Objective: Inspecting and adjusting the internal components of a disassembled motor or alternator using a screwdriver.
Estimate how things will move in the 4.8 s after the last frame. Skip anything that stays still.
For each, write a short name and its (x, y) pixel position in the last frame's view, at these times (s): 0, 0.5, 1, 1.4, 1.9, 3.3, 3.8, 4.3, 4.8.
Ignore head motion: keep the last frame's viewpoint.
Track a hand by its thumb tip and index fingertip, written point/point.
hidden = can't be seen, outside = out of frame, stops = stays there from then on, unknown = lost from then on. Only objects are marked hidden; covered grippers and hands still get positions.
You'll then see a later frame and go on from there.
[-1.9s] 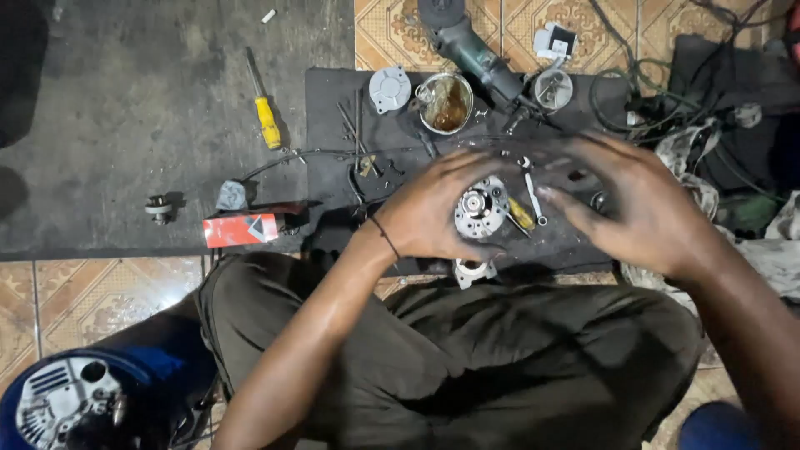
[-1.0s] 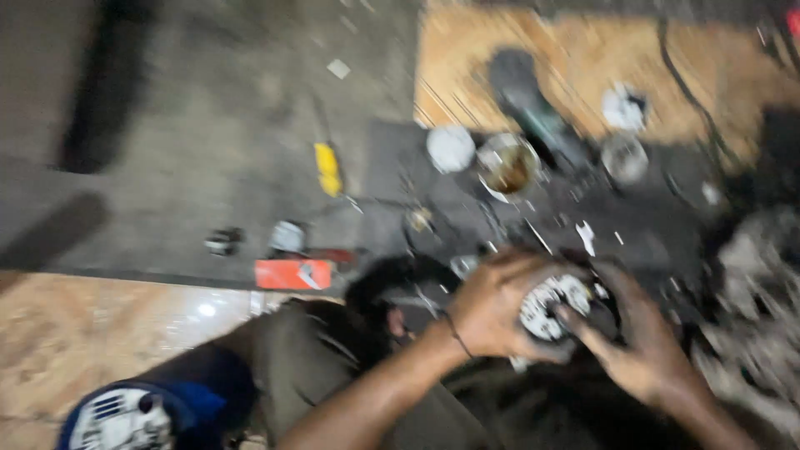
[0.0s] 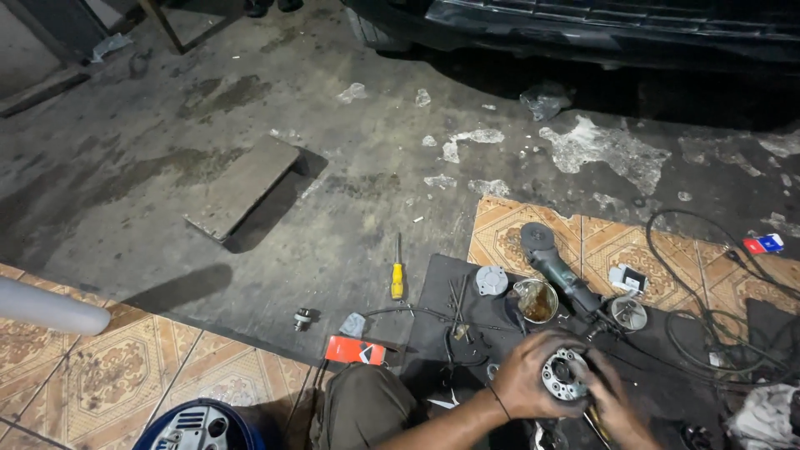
black cylindrical motor assembly with silver perforated end plate: (566, 376) (565, 368) (571, 365) (570, 363) (560, 338) (596, 347) (601, 347) (588, 348) (583, 334)
left hand: (583, 400)/(580, 344) (579, 401)/(575, 336) (575, 396)/(572, 330) (548, 395)/(547, 330) (550, 378)/(534, 318) (559, 397)/(540, 342) (562, 398)/(548, 325) (556, 412)/(531, 333) (550, 427)/(549, 380)
right hand: (577, 369)/(566, 353) (613, 371)/(574, 346) (609, 384)/(590, 353) (626, 364)/(606, 350) (537, 371)/(590, 335) (577, 373)/(633, 339) (574, 369)/(624, 339) (573, 383)/(593, 317) (593, 382)/(588, 318)

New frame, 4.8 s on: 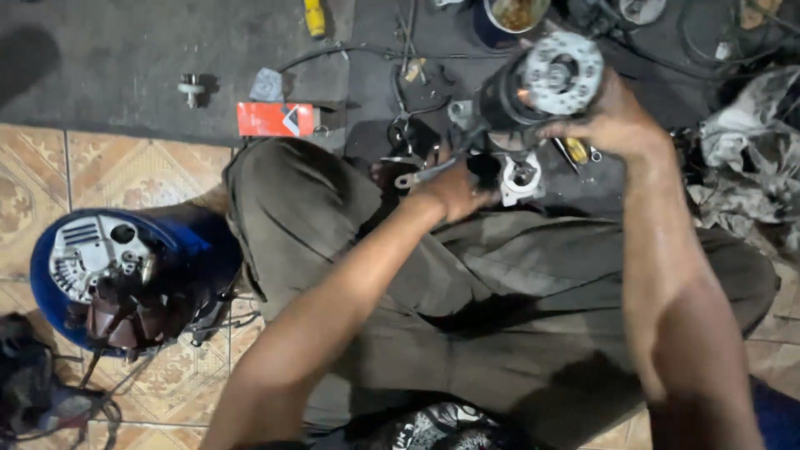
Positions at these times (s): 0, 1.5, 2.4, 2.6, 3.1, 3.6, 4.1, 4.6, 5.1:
black cylindrical motor assembly with silver perforated end plate: (540, 85) (453, 56) (465, 67) (468, 65) (468, 70) (487, 88) (492, 94) (500, 102) (503, 107)
left hand: (495, 198)/(497, 151) (484, 110)/(414, 35) (474, 118)/(465, 47) (482, 118)/(462, 47) (472, 124)/(449, 47) (481, 149)/(465, 52) (505, 142)/(487, 42) (526, 123)/(512, 57) (524, 124)/(513, 61)
right hand: (545, 143)/(550, 60) (497, 108)/(495, 102) (512, 138)/(505, 128) (512, 138)/(510, 122) (505, 164)/(511, 126) (584, 128)/(583, 115) (538, 92)/(545, 60) (526, 107)/(532, 80) (525, 122)/(536, 133)

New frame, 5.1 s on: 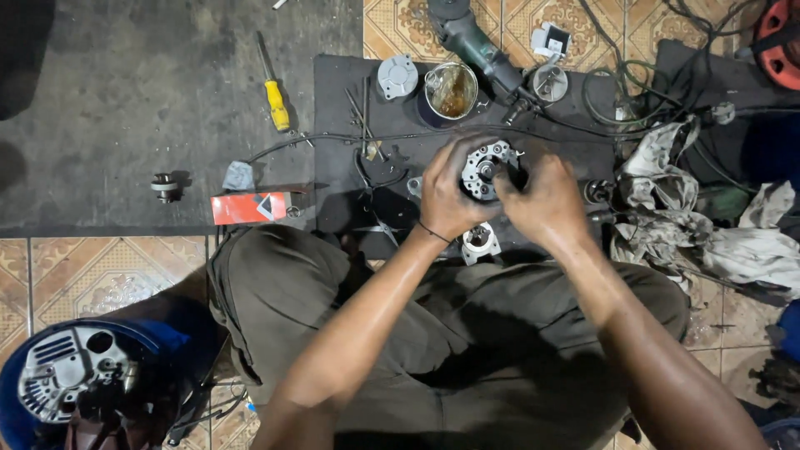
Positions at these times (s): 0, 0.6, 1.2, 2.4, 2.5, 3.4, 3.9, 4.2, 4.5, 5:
black cylindrical motor assembly with silver perforated end plate: (488, 172) (487, 172) (476, 179) (470, 181) (472, 179) (477, 182) (478, 180) (481, 179) (484, 178) (489, 172)
left hand: (509, 189)/(495, 137) (501, 178)/(498, 139) (496, 203)/(480, 148) (495, 200)/(478, 147) (493, 198)/(479, 148) (497, 208)/(483, 154) (489, 198)/(485, 152) (491, 192)/(484, 152) (492, 195)/(489, 149) (485, 204)/(494, 143)
right hand: (508, 183)/(517, 191) (497, 174)/(504, 157) (494, 182)/(497, 154) (490, 192)/(493, 168) (490, 198)/(482, 175) (471, 208)/(487, 166) (466, 207)/(483, 180) (464, 205)/(484, 181) (459, 204)/(480, 187) (470, 204)/(485, 184)

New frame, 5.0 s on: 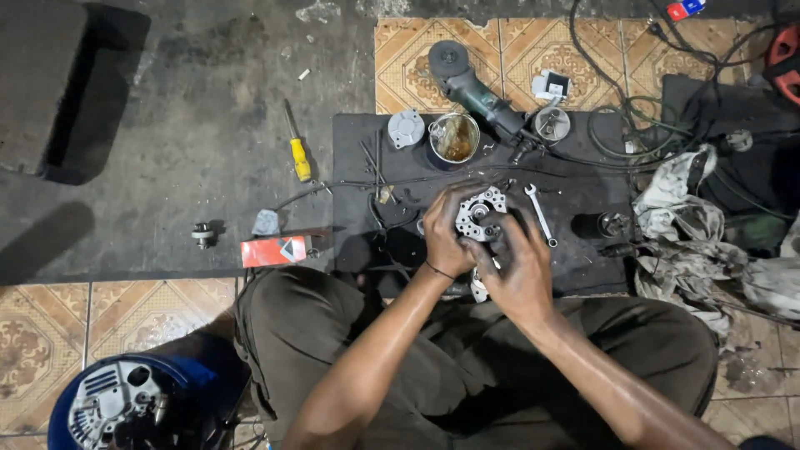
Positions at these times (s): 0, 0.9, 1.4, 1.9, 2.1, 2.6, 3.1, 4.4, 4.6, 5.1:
black cylindrical motor assembly with silver perforated end plate: (481, 215) (485, 224) (484, 222) (485, 224) (486, 224) (485, 224) (483, 227) (474, 232) stops
left hand: (475, 245)/(487, 189) (494, 246)/(494, 197) (497, 253)/(493, 200) (488, 259)/(494, 198) (495, 250)/(493, 199) (452, 232)/(489, 198) (469, 230)/(488, 203) (499, 245)/(480, 206) stops
right hand: (466, 245)/(479, 226) (471, 249)/(486, 236) (470, 254)/(483, 234) (467, 261)/(484, 231) (468, 254)/(483, 229) (451, 234)/(470, 226) (457, 238)/(472, 235) (494, 226)/(502, 205) (500, 230)/(498, 206) (517, 239)/(507, 213)

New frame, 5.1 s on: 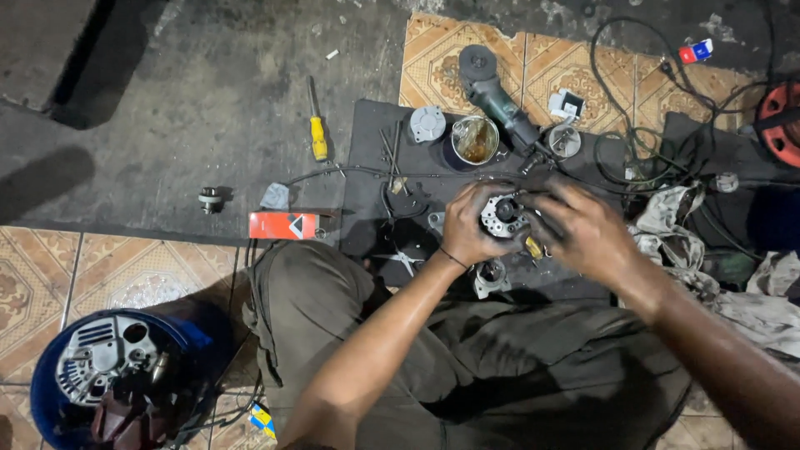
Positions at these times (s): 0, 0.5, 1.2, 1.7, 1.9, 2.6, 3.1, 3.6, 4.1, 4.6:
black cylindrical motor assembly with silver perforated end plate: (504, 216) (508, 217) (506, 213) (516, 210) stops
left hand: (527, 232)/(512, 191) (527, 232)/(514, 190) (540, 242)/(517, 193) (533, 219)/(522, 191) (536, 223)/(522, 190) (538, 240)/(522, 188) (536, 233)/(527, 192) (526, 234)/(524, 190) (530, 232)/(524, 190) (533, 235)/(524, 194)
right hand: (540, 227)/(535, 200) (555, 254)/(521, 209) (522, 255)/(514, 219) (498, 243)/(510, 211) (497, 242)/(512, 220) (495, 237)/(515, 214) (502, 236)/(515, 221) (491, 235)/(511, 220) stops

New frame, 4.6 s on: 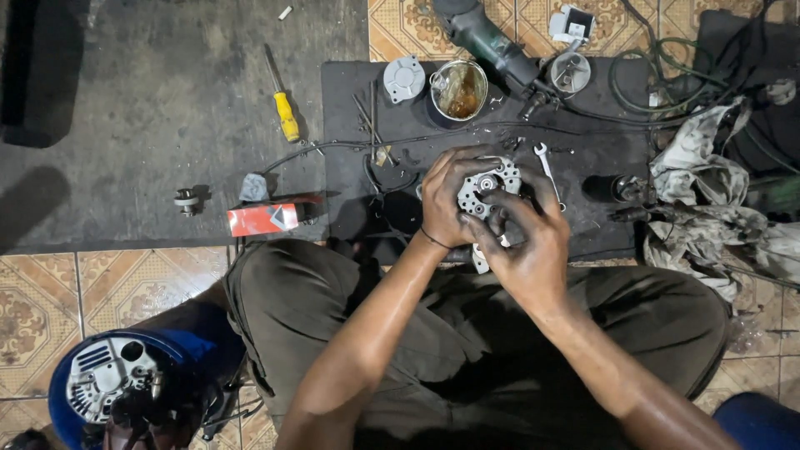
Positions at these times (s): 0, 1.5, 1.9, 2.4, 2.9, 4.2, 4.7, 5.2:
black cylindrical motor assembly with silver perforated end plate: (488, 188) (483, 187) (483, 188) (477, 190) stops
left hand: (505, 216)/(497, 165) (479, 218)/(489, 160) (492, 216)/(488, 161) (500, 210)/(488, 164) (502, 201)/(482, 165) (496, 210)/(477, 168) (491, 211)/(478, 167) (494, 206)/(485, 164)
right hand: (467, 218)/(484, 204) (459, 210)/(472, 197) (456, 213)/(470, 195) (494, 190)/(505, 148) (487, 185)/(486, 169) (485, 181)/(484, 166) (489, 193)/(497, 167) (523, 232)/(498, 181)

